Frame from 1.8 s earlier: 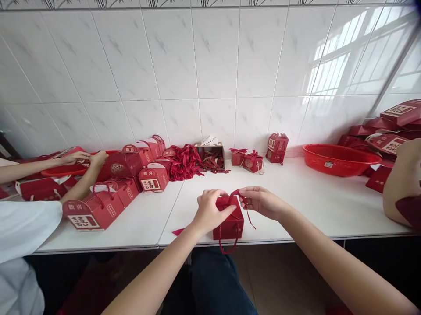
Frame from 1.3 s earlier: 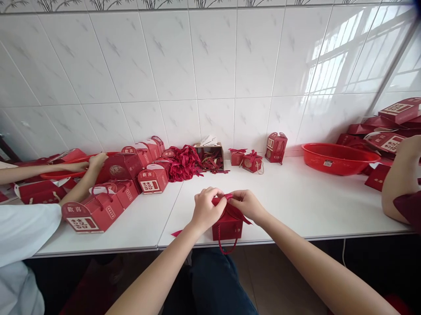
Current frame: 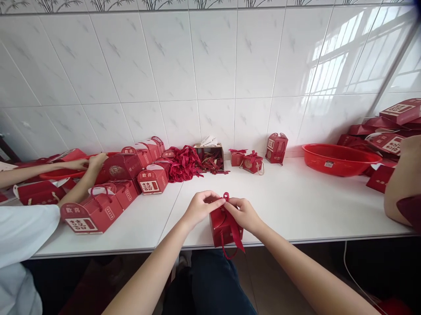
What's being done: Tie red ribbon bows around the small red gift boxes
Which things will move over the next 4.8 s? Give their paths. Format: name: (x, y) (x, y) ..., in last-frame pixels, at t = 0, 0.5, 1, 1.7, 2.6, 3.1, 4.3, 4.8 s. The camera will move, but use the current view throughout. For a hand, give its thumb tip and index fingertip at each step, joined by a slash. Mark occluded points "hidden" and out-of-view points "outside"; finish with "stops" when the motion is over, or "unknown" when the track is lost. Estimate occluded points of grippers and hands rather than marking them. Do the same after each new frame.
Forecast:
red satin ribbon: (227, 206) (223, 203) (224, 206) (230, 206) (228, 209) (219, 214) (223, 219) (222, 221)
left hand: (225, 200)/(221, 202) (220, 206)/(221, 205) (219, 204)/(220, 205) (226, 206)/(229, 205) (224, 206)/(227, 206) (218, 207)/(224, 209) (221, 216)/(221, 215) (227, 210)/(224, 217)
right hand: (223, 202)/(228, 215) (224, 202)/(223, 204) (226, 203)/(224, 207) (234, 202)/(226, 205) (228, 208)/(232, 199) (236, 212)/(221, 216) (237, 212)/(223, 221) (237, 213)/(222, 223)

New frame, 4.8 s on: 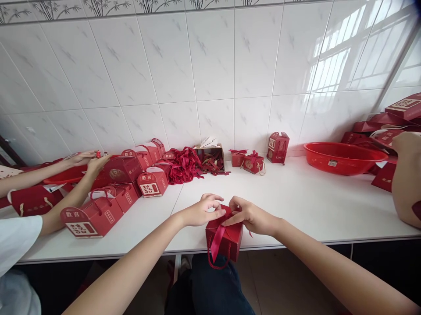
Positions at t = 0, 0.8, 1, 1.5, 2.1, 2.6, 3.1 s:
red satin ribbon: (221, 224) (222, 223) (221, 223) (222, 224) (226, 216) stops
left hand: (227, 214)/(223, 220) (224, 219)/(224, 220) (222, 226)/(218, 223) (221, 223)/(213, 217) (231, 211)/(231, 212) (232, 216)/(222, 217) (230, 212)/(219, 214)
right hand: (236, 216)/(221, 227) (237, 216)/(223, 227) (237, 216)/(223, 227) (236, 219)/(222, 228) (235, 211)/(234, 215) (237, 206)/(241, 205) (234, 204)/(238, 201)

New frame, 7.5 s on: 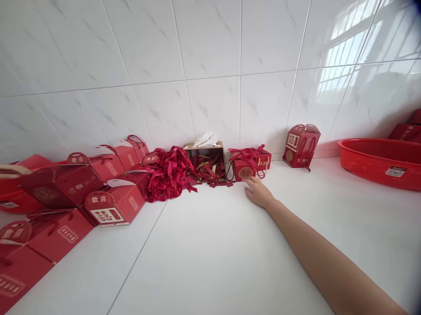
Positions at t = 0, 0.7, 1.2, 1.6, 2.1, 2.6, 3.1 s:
small red gift box: (16, 271) (29, 294) (40, 314) (127, 277) (208, 250) stops
right hand: (245, 187)/(239, 181) (255, 216)/(248, 204) (252, 255)/(253, 229) (256, 282)/(258, 244) (256, 274)/(258, 242) (270, 261)/(265, 244) (272, 248)/(287, 223)

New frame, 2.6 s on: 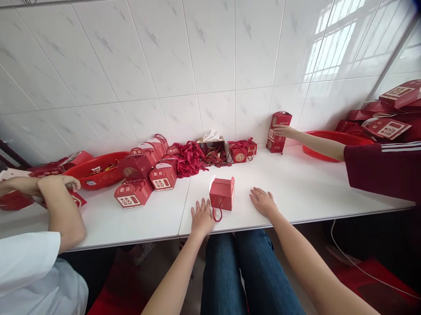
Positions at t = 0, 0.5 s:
right hand: (252, 195)/(250, 191) (253, 190)/(261, 179)

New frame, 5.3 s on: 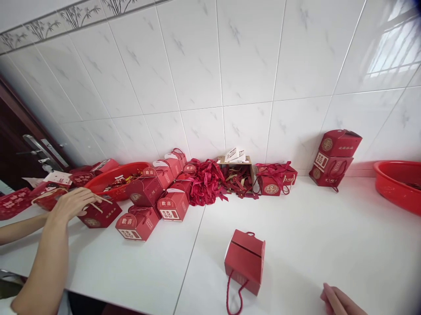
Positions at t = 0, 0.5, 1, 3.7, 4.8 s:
red satin ribbon: hidden hidden hidden (374, 282) (312, 275)

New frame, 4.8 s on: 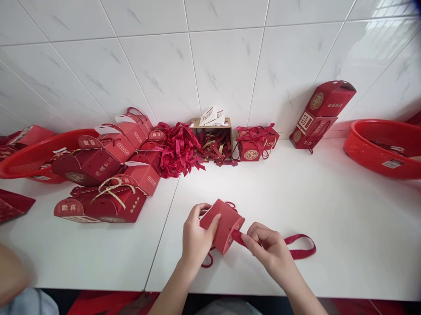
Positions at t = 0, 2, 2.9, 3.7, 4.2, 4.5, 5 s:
small red gift box: (222, 226) (228, 235) (225, 241) (226, 243) (226, 243) (227, 243) (230, 236)
red satin ribbon: (280, 245) (289, 294) (238, 246) (236, 247) (236, 247) (236, 248) (251, 257)
left hand: (217, 213)/(212, 209) (223, 222)/(216, 217) (222, 223)/(215, 220) (221, 224)/(218, 221) (220, 226)/(217, 221) (220, 224)/(216, 222) (222, 223)/(216, 220)
right hand: (242, 234)/(257, 255) (308, 238)/(315, 242) (220, 220)/(216, 206) (217, 222)/(210, 220) (216, 221)/(209, 224) (212, 221)/(211, 227) (322, 294)/(305, 300)

